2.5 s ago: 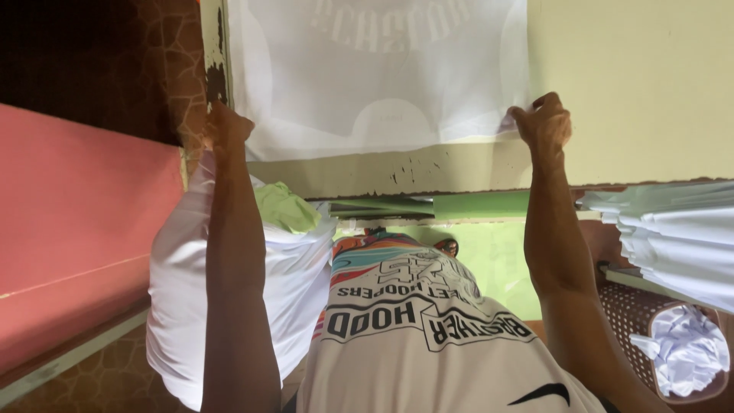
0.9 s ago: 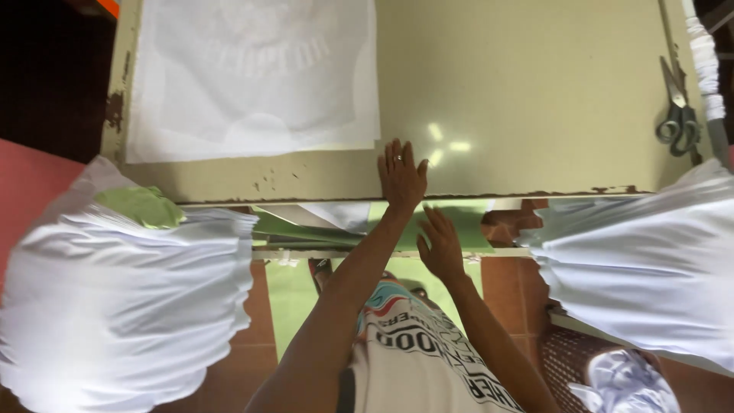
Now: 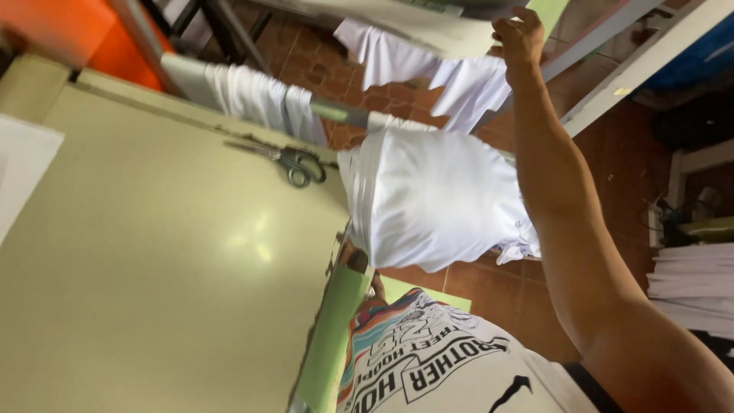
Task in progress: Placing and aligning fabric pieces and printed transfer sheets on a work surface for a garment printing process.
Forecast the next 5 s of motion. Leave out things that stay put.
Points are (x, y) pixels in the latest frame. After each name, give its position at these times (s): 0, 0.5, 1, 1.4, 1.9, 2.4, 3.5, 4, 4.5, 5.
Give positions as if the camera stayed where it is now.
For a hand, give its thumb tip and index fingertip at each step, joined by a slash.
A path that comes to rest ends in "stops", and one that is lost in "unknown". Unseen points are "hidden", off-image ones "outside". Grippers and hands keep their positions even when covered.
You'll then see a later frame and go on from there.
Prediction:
dark transfer sheet with gold lettering: (442, 9) outside outside (519, 137) (478, 266) (317, 210) (261, 377) (195, 368) (185, 370) (208, 386)
right hand: (492, 24)/(507, 11) outside/(524, 0) (501, 30)/(512, 45) (514, 101)/(528, 109) (610, 176)/(548, 145) (490, 230)/(487, 218) outside/(518, 402) (467, 363)/(465, 352) (434, 282)/(427, 275) (424, 293)/(416, 289)

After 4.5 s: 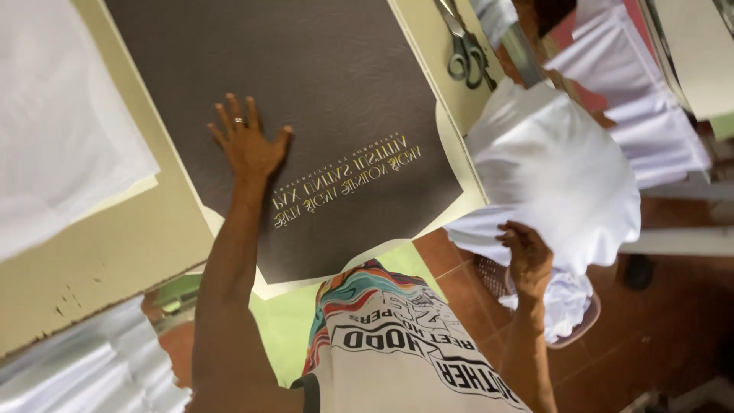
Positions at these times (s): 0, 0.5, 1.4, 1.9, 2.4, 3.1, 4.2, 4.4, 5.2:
dark transfer sheet with gold lettering: (292, 103) (310, 125) (208, 260) stops
white fabric piece: (86, 367) (86, 367) outside outside outside outside outside outside outside
left hand: (294, 131)/(254, 102) (325, 159)/(275, 130) outside outside outside outside outside outside outside
right hand: (509, 231)/(507, 223) (486, 235)/(480, 227) (367, 271)/(368, 272) outside outside outside (126, 388)/(140, 382) (149, 375)/(150, 376) outside

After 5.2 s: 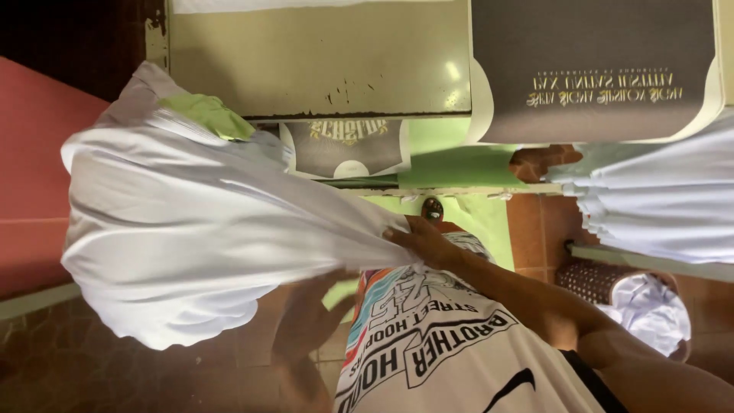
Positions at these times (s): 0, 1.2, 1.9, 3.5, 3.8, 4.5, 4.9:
white fabric piece: (212, 224) (645, 304) outside hidden hidden outside outside
left hand: (358, 294)/(356, 272) (527, 268)/(529, 244) (573, 327)/(556, 316) unknown
right hand: (385, 233)/(379, 240) outside outside unknown

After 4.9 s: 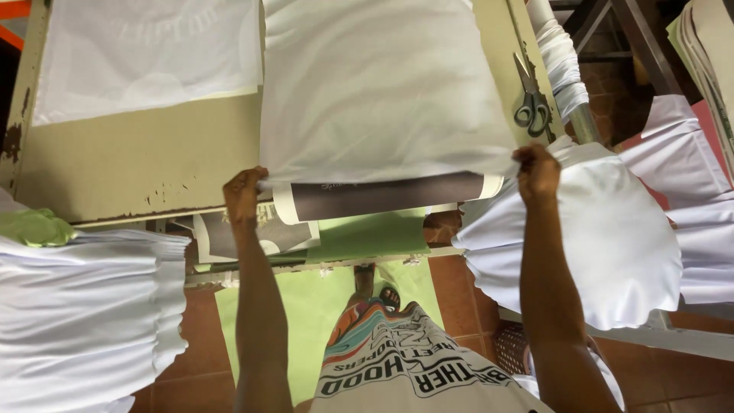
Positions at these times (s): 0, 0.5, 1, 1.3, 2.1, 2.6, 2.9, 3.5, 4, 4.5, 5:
white fabric piece: (378, 86) (380, 106) (380, 114) (381, 123) (392, 132) (393, 136) (393, 147) (398, 142) stops
left hand: (263, 169)/(266, 171) (281, 197)/(263, 205) (281, 207)/(275, 215) (280, 214)/(280, 219) (283, 213)/(282, 219) (283, 213)/(281, 222) (285, 212)/(283, 214) stops
right hand: (529, 143)/(524, 151) (489, 166)/(510, 171) (497, 182)/(504, 192) (502, 185)/(505, 196) (503, 188)/(505, 193) (500, 182)/(504, 191) (503, 182)/(506, 188) (504, 182)/(507, 189) (506, 185)/(510, 191) stops

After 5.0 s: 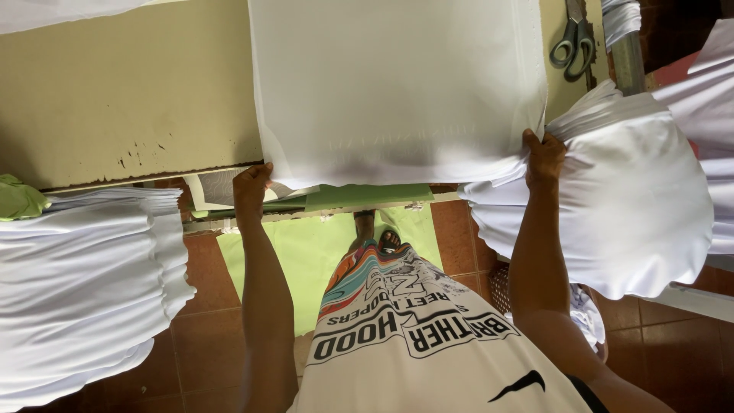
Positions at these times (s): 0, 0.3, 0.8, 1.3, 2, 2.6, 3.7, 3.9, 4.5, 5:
white fabric piece: (397, 75) (395, 62) (387, 36) (382, 2) outside outside outside outside outside outside
left hand: (271, 165)/(271, 167) (257, 149)/(257, 149) (254, 81)/(255, 82) (246, 50)/(245, 52) (242, 36)/(240, 37) (242, 31)/(241, 32) (239, 25)/(238, 27) (239, 24)/(239, 26) (237, 28)/(237, 30) (255, 73)/(239, 67)
right hand: (525, 132)/(526, 141) (533, 122)/(533, 130) (523, 51)/(526, 58) (515, 18)/(522, 22) outside outside outside outside/(515, 0) outside/(515, 5) (524, 54)/(529, 53)

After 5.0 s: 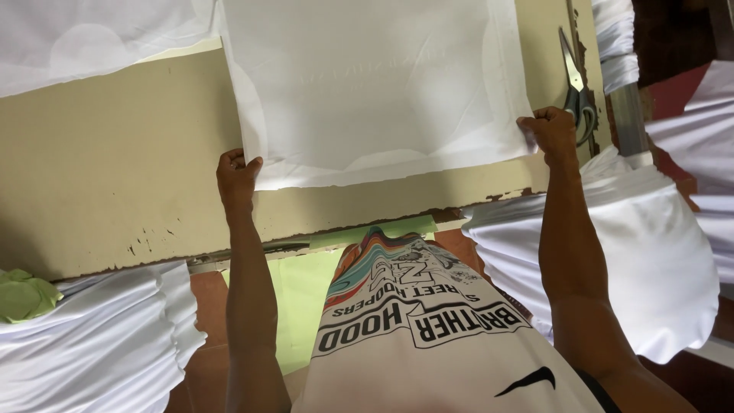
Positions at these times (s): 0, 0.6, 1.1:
left hand: (260, 160)/(244, 153) (271, 168)/(253, 152) (234, 206)/(222, 197)
right hand: (524, 124)/(529, 121) (501, 115)/(506, 107) (506, 172)/(505, 184)

